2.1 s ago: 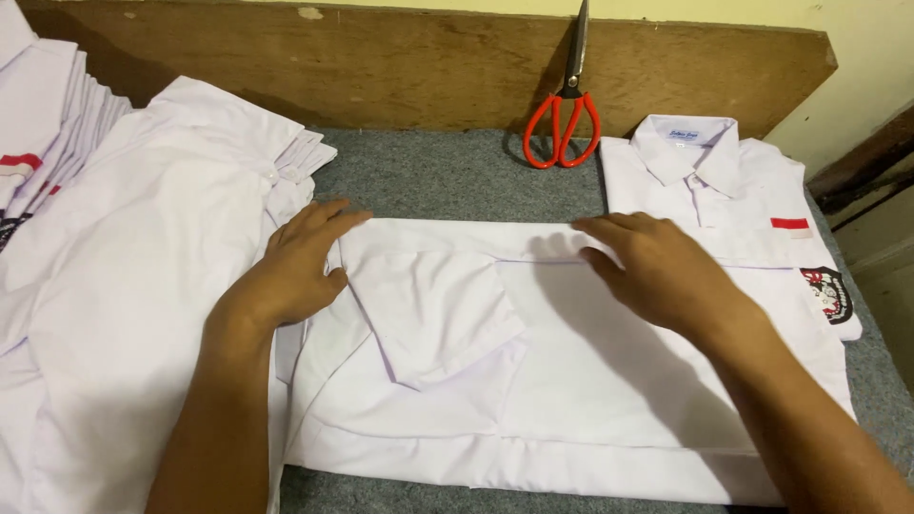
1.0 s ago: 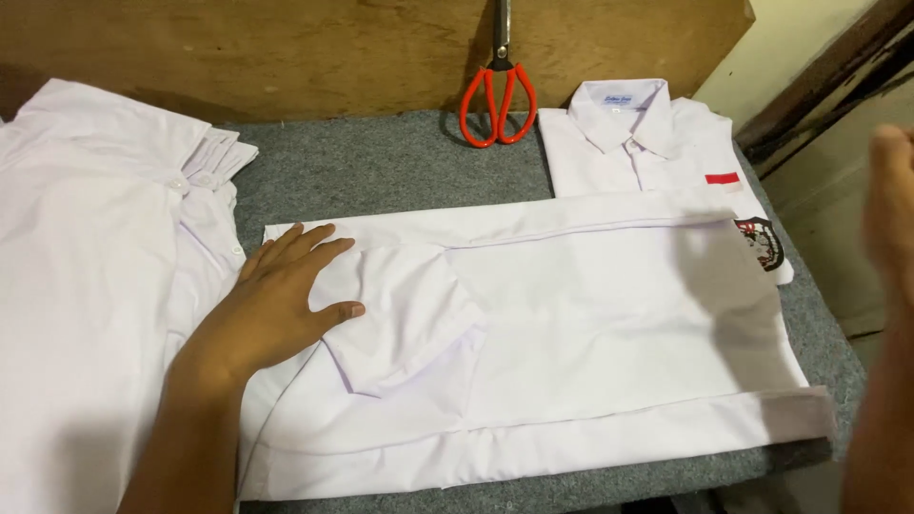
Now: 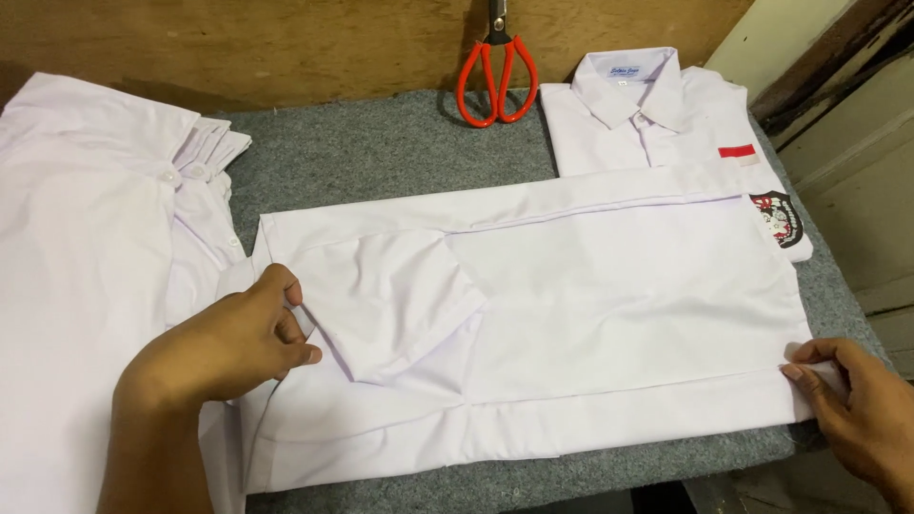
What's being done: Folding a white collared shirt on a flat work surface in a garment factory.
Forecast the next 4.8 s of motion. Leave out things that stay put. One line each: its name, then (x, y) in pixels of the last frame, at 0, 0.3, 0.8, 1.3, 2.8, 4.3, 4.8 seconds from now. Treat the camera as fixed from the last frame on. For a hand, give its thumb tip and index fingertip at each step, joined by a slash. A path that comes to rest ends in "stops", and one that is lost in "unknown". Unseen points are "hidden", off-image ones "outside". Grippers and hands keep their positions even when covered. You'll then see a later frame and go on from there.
left hand: (314, 354)/(298, 315) (324, 342)/(306, 307) (309, 338)/(318, 273) (363, 310)/(389, 302) (373, 334)/(377, 292) (252, 219)/(269, 216) (261, 208)/(265, 220)
right hand: (794, 367)/(800, 358) (773, 353)/(788, 314) (495, 281)/(476, 265) (479, 293)/(472, 269) (518, 231)/(517, 228) (626, 176)/(661, 181) (695, 161)/(741, 142)

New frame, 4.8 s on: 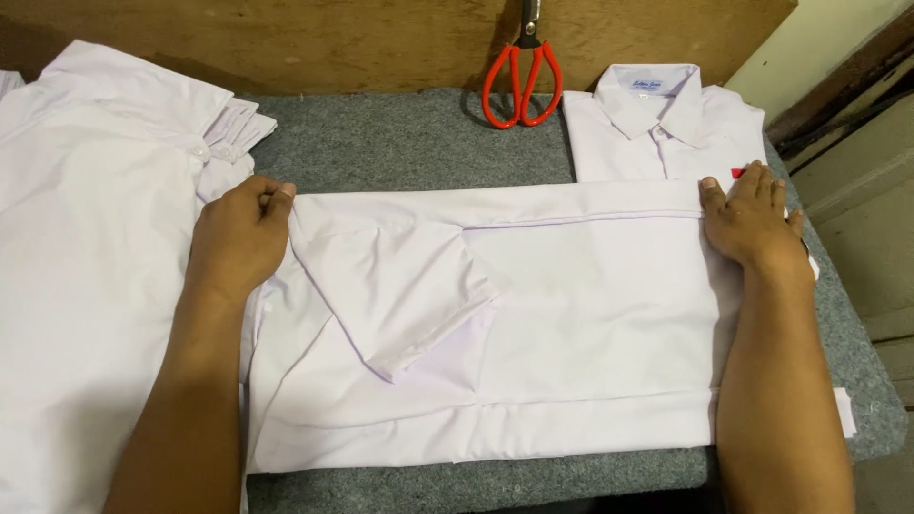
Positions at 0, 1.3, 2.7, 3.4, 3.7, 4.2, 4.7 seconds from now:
left hand: (286, 192)/(287, 205) (255, 175)/(261, 163) (266, 432)/(237, 452) (262, 442)/(244, 476) (268, 449)/(251, 438) (288, 428)/(266, 436) (308, 384)/(304, 336)
right hand: (712, 179)/(757, 165) (741, 176)/(750, 180) (754, 410)/(753, 406) (806, 377)/(809, 360) (798, 403)/(798, 385) (520, 338)/(517, 327) (485, 345)/(485, 317)

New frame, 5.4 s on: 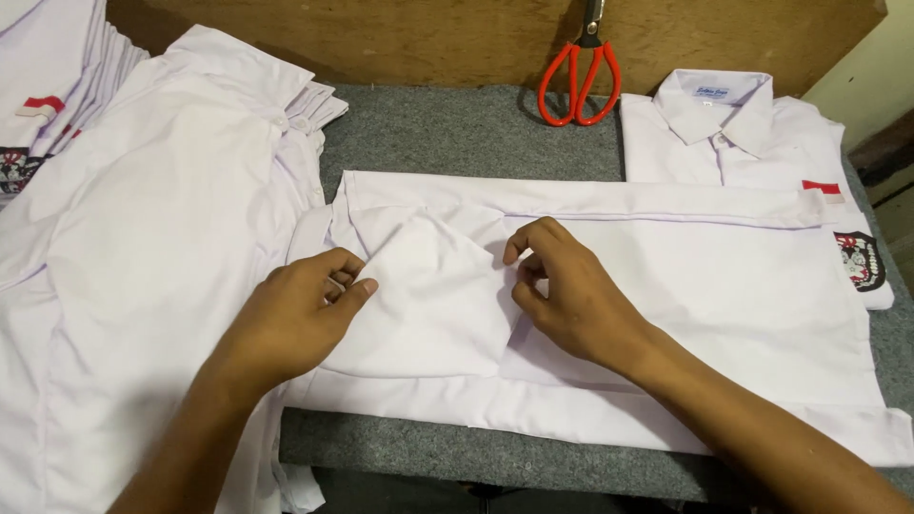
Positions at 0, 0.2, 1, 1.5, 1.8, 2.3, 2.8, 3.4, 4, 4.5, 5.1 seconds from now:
white short-sleeved collared shirt: (574, 307) (573, 306) (576, 302) (568, 304) (568, 303) (549, 306) (552, 312) (556, 312) (556, 307) (565, 309) (569, 308)
left hand: (358, 287)/(365, 285) (364, 284)/(366, 289) (382, 220)/(371, 199) (373, 236)/(379, 206) (383, 245)/(382, 202) (418, 268)/(414, 218) (409, 271)/(411, 226) (394, 214)/(396, 201) (374, 210)/(371, 175) (387, 217)/(369, 168) (405, 230)/(401, 212)
right hand: (525, 282)/(516, 262) (510, 283)/(506, 250) (508, 251)/(515, 232) (511, 250)/(513, 221) (515, 244)/(514, 218) (734, 222)/(730, 183) (822, 238)/(813, 240) (804, 211)/(814, 214) (821, 205)/(829, 216) (823, 200)/(842, 189) (768, 209)/(771, 198)

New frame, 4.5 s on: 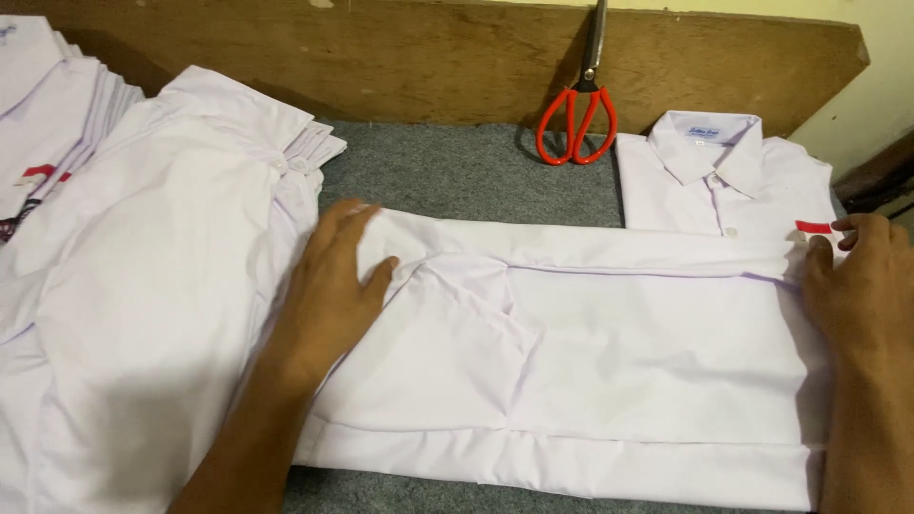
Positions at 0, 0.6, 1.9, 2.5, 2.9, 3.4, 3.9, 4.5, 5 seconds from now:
left hand: (392, 266)/(373, 215) (410, 278)/(404, 258) (448, 263)/(414, 210) (446, 281)/(430, 223) (449, 273)/(415, 213) (447, 281)/(427, 231) (449, 283)/(429, 227) (295, 207)/(306, 161) (306, 254)/(330, 225)
right hand: (819, 241)/(837, 230) (768, 251)/(769, 238) (465, 395)/(459, 323) (477, 380)/(472, 312) (481, 372)/(490, 297) (574, 293)/(591, 253) (719, 260)/(726, 224) (741, 253)/(752, 222) (738, 251)/(751, 226)

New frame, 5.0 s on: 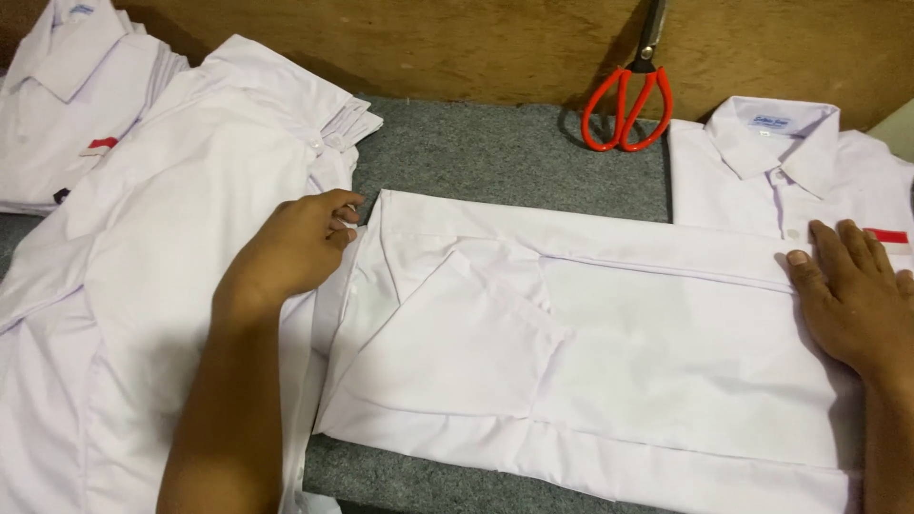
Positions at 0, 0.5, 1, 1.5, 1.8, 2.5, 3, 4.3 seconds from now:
left hand: (338, 229)/(362, 201) (343, 234)/(347, 202) (319, 327)/(324, 330) (308, 330)/(320, 338) (324, 333)/(313, 351) (303, 340)/(295, 316) (496, 313)/(491, 250) (446, 265)/(445, 253)
right hand: (796, 251)/(813, 225) (795, 256)/(816, 224) (796, 258)/(815, 229) (797, 262)/(814, 231) (799, 261)/(815, 229) (799, 261)/(817, 228) (803, 256)/(815, 226) (541, 298)/(566, 319)

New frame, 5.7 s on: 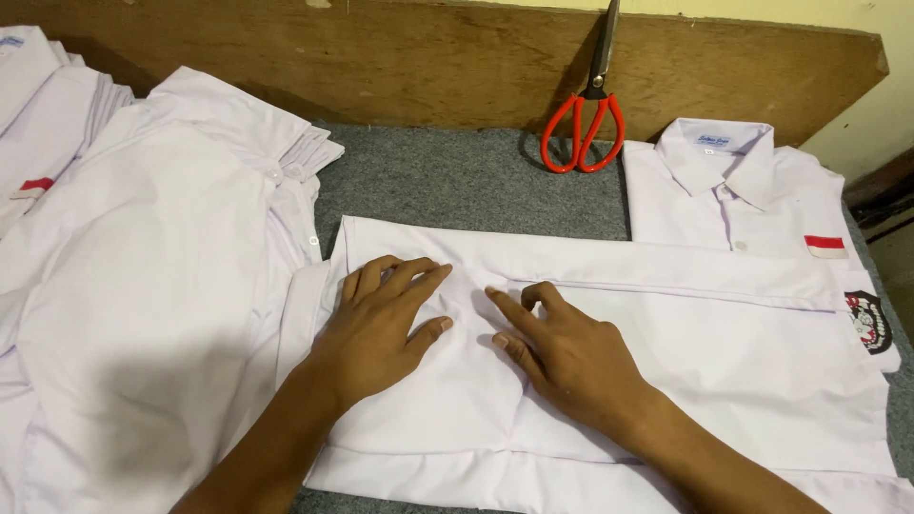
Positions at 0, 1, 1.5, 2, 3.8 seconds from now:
white short-sleeved collared shirt: (578, 371) (587, 368) (582, 371) (582, 361) (601, 316)
left hand: (444, 320)/(448, 270) (351, 248)/(347, 218) (323, 305)/(297, 269) (332, 264)/(327, 213) outside
right hand: (499, 340)/(492, 293) (508, 349)/(515, 331) (758, 267)/(762, 241) (808, 268)/(815, 266) (843, 326)/(846, 303)

